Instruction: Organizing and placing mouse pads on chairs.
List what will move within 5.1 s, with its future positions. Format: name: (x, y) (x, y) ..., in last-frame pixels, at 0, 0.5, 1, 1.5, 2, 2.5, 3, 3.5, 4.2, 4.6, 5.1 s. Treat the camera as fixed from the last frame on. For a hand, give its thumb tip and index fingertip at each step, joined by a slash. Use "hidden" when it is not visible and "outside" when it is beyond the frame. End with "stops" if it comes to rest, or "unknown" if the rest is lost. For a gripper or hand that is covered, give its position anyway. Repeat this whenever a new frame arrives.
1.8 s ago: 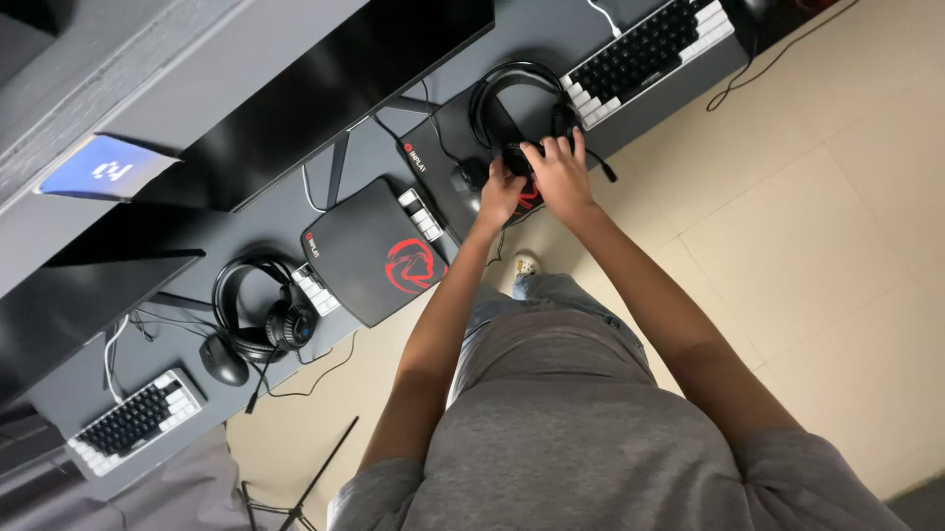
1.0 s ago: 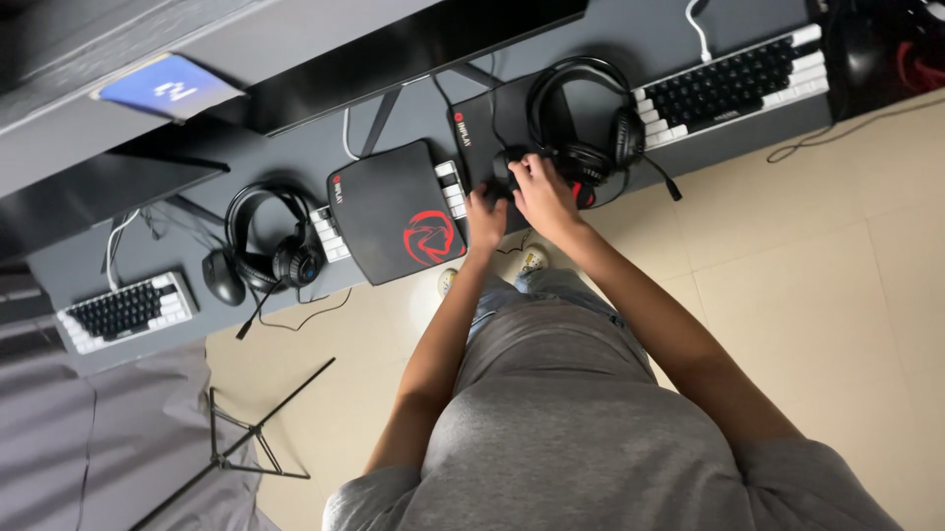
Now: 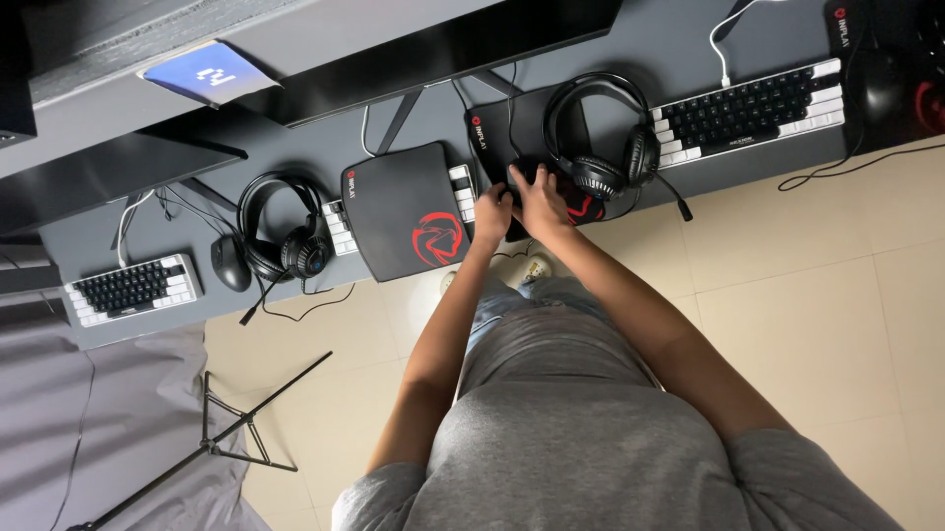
black mouse pad with red logo: (534, 153) (505, 164) (477, 181) (493, 180) (509, 181) (515, 169) (513, 165) (515, 163) (519, 178) (566, 206) (788, 241)
black wired mouse: (527, 174) (531, 175) (541, 173) (646, 145) stops
left hand: (507, 193)/(503, 183) (489, 200)/(488, 179) (470, 205)/(471, 177) (479, 204)/(481, 176) (464, 207)/(461, 180) (461, 205)/(458, 183) (459, 210)/(450, 189) (464, 205)/(451, 187) (456, 196)/(449, 190) (465, 206)/(466, 199) (530, 202)/(539, 197)
right hand: (516, 209)/(512, 165) (513, 201)/(517, 158) (523, 200)/(526, 159) (534, 188)/(534, 183) (552, 194)/(557, 180) (564, 169)/(567, 153) (565, 169)/(571, 156) (572, 166)/(575, 158) (559, 164)/(564, 165) (588, 189)/(594, 181) (698, 213)/(705, 208)

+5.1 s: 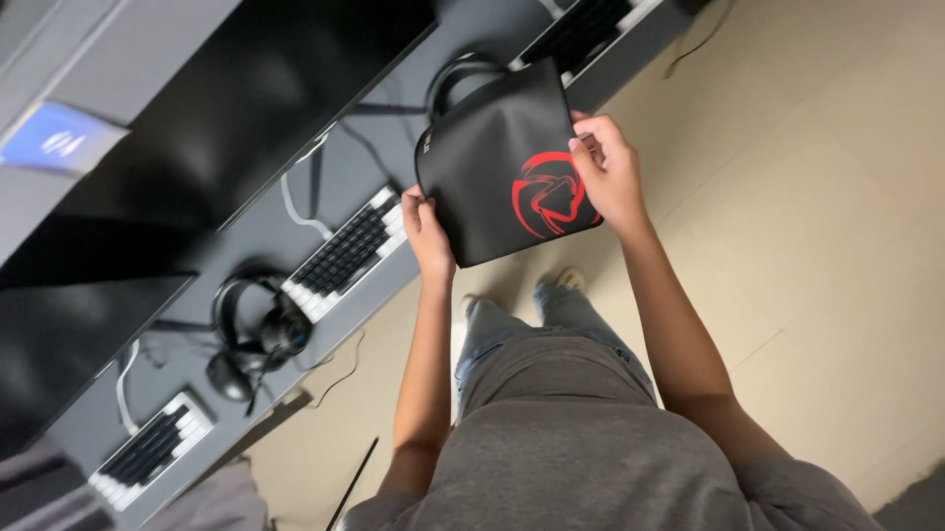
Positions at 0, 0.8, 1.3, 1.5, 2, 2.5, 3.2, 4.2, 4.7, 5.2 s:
black mouse pad with red logo: (506, 165) (604, 161) (557, 86) (556, 61) (537, 60) (413, 124) stops
black mouse pad with red logo: hidden hidden outside outside outside outside outside (507, 66) (496, 76) (498, 79)
black headset with microphone: hidden hidden outside outside outside outside (573, 43) (553, 41) stops
black wired mouse: (583, 7) (583, 7) (583, 7) (583, 7) (583, 7) (583, 7) (583, 7) (501, 68) (477, 95) (479, 99)
left hand: (426, 200)/(432, 192) (504, 175)/(502, 151) (482, 143)/(472, 124) (485, 134)/(471, 114) (487, 152)/(466, 136) (519, 139)/(509, 118) (573, 113)/(536, 85) (493, 145)/(473, 141) (491, 164)/(471, 161) (486, 155)/(481, 151)
right hand: (573, 142)/(576, 135) (652, 150)/(654, 148) (593, 85)/(599, 76) (584, 63)/(588, 52) (571, 68)/(573, 58) (596, 15)/outside (605, 83)/(606, 42) (497, 141)/(485, 122) (483, 154)/(464, 130) (494, 153)/(471, 126)

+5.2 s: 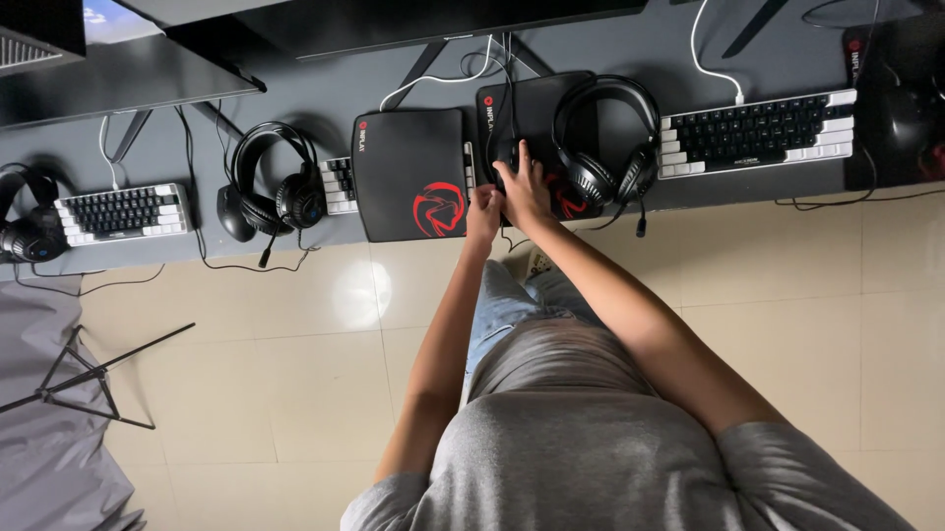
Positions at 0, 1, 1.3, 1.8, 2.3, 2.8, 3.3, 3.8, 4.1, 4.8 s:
black mouse pad with red logo: (412, 174) (412, 174) (412, 174) (412, 174) (412, 174) (490, 167) (537, 162) (538, 159) (539, 159) (536, 174)
black mouse pad with red logo: (539, 145) (528, 152) (508, 157) (472, 172) (504, 177) (536, 164) (534, 159) (535, 156) (537, 158) (534, 171)
black wired mouse: (509, 158) (520, 163) (526, 162) (538, 160) (585, 165) (435, 228) stops
left hand: (496, 193)/(494, 186) (496, 190)/(493, 169) (486, 196)/(483, 169) (455, 197)/(458, 163) (476, 196)/(485, 162) (486, 186)/(487, 159) (477, 199)/(469, 183) (477, 201)/(473, 184) (482, 200)/(474, 185) (485, 197)/(482, 187)
right hand: (503, 199)/(495, 162) (515, 199)/(506, 169) (513, 193)/(507, 166) (528, 188)/(518, 168) (557, 185)/(575, 162) (593, 170)/(599, 146) (587, 175)/(598, 149) (593, 176)/(600, 145) (594, 183)/(601, 156) (587, 171)/(595, 157)

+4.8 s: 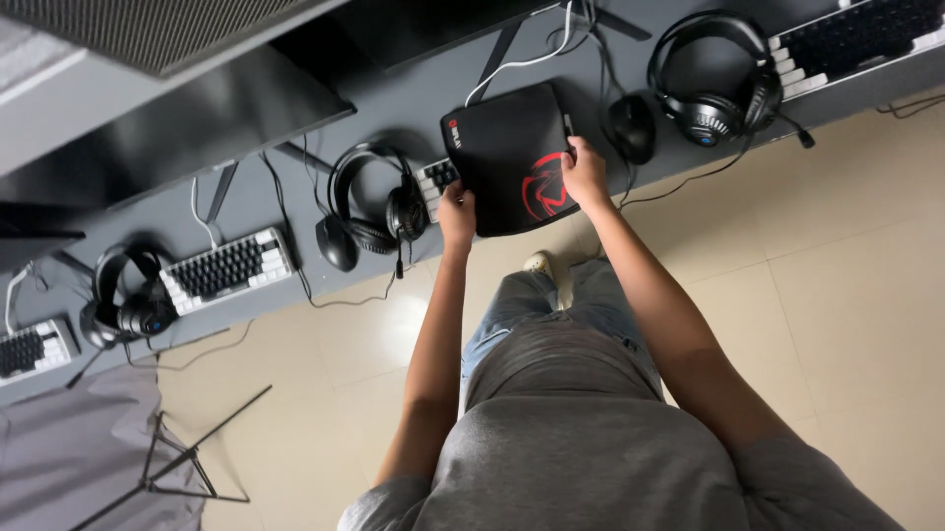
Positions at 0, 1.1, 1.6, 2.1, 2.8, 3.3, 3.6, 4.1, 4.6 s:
black mouse pad with red logo: (509, 159) (559, 149) (570, 181) (567, 150) (584, 140) (577, 154) (502, 164) stops
black mouse pad with red logo: (509, 158) (556, 141) (566, 176) (561, 150) (579, 142) (575, 153) (502, 164) stops
black headset with microphone: (844, 2) (844, 2) (844, 2) (844, 2) (844, 2) (844, 2) outside (830, 73) (817, 73)
left hand: (467, 192)/(463, 183) (492, 163)/(495, 146) (520, 188)/(519, 172) (510, 169)/(506, 155) (526, 191)/(515, 173) (545, 193)/(526, 170) (636, 174)/(633, 155) (680, 158)/(662, 122) (663, 163)/(656, 137)
right hand: (563, 151)/(570, 136) (620, 162)/(631, 140) (621, 192)/(629, 174) (622, 156)/(629, 139) (641, 149)/(651, 136) (656, 161)/(660, 150) (698, 140)/(699, 117) (705, 145)/(693, 109) (692, 146)/(687, 110)

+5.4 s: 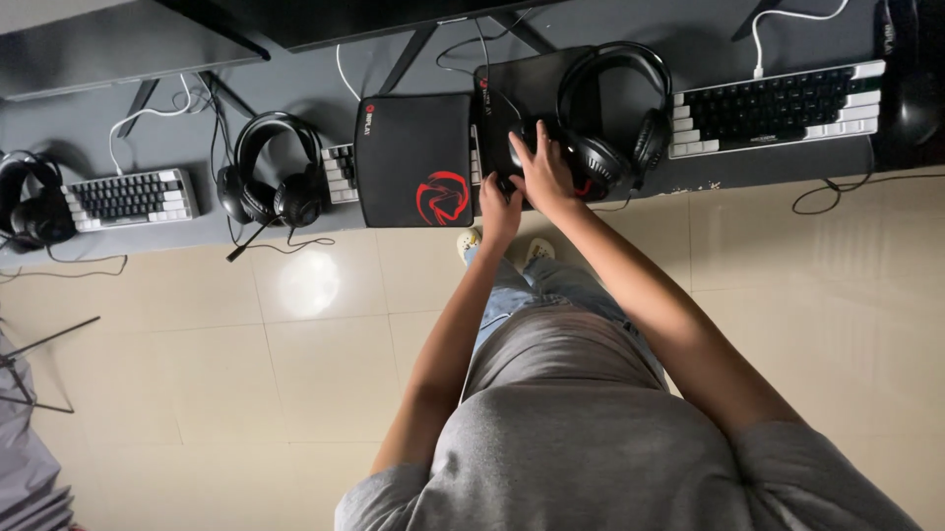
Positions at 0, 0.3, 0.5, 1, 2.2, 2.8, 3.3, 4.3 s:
black mouse pad with red logo: (540, 124) (537, 124) (537, 124) (538, 126) (525, 128) (469, 158) (477, 170) (496, 184)
black wired mouse: (524, 145) (522, 144) (521, 145) (522, 145) hidden (545, 147) (601, 186) (601, 186)
left hand: (517, 190)/(492, 169) (518, 188)/(495, 171) (516, 192)/(499, 177) (507, 190)/(500, 186) (510, 169)/(502, 138) (473, 188)/(466, 145) (448, 212)/(445, 175) (443, 207)/(439, 190)
right hand: (515, 178)/(511, 131) (516, 176)/(510, 131) (514, 175)/(512, 131) (514, 172)/(515, 129) (531, 166)/(540, 119) (551, 171)/(552, 127) (534, 192)/(549, 181) (539, 227)/(557, 220)

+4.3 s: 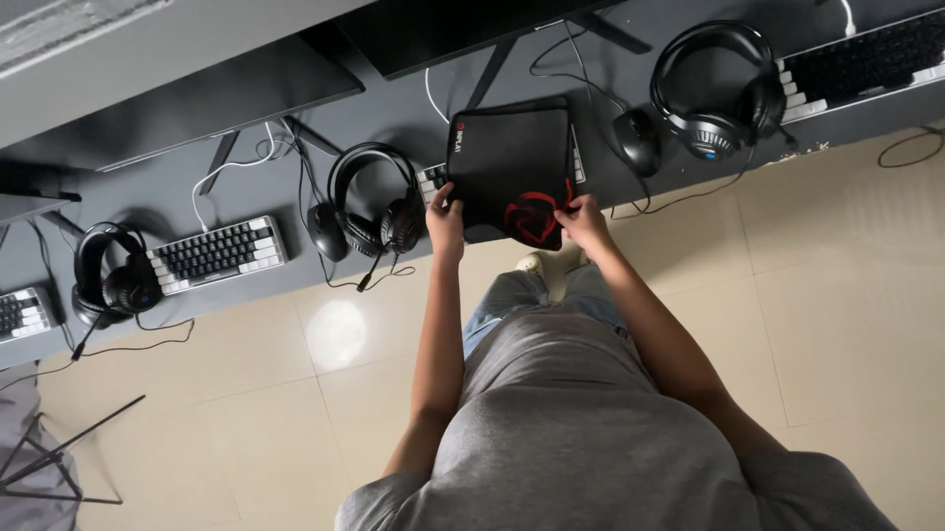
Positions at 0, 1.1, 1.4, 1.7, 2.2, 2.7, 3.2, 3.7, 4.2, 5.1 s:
black mouse pad with red logo: (511, 171) (521, 166) (517, 166) (516, 166) (515, 166) (513, 165) (509, 177) (530, 164) (586, 127) (563, 146)
left hand: (459, 201)/(453, 185) (465, 233)/(450, 214) (470, 220)/(455, 207) (471, 217)/(459, 202) (475, 219)/(459, 206) (471, 218)/(455, 208) (464, 198)/(462, 198) (473, 199)/(470, 184) (520, 158)/(516, 138) (518, 177)/(513, 161)
right hand: (554, 212)/(571, 204) (573, 195)/(586, 177) (574, 191)/(585, 177) (571, 188)/(582, 174) (570, 184)/(580, 186) (566, 174)/(581, 172) (557, 171)/(569, 160) (586, 179)/(594, 156) (652, 141)/(663, 123) (606, 153)/(616, 139)

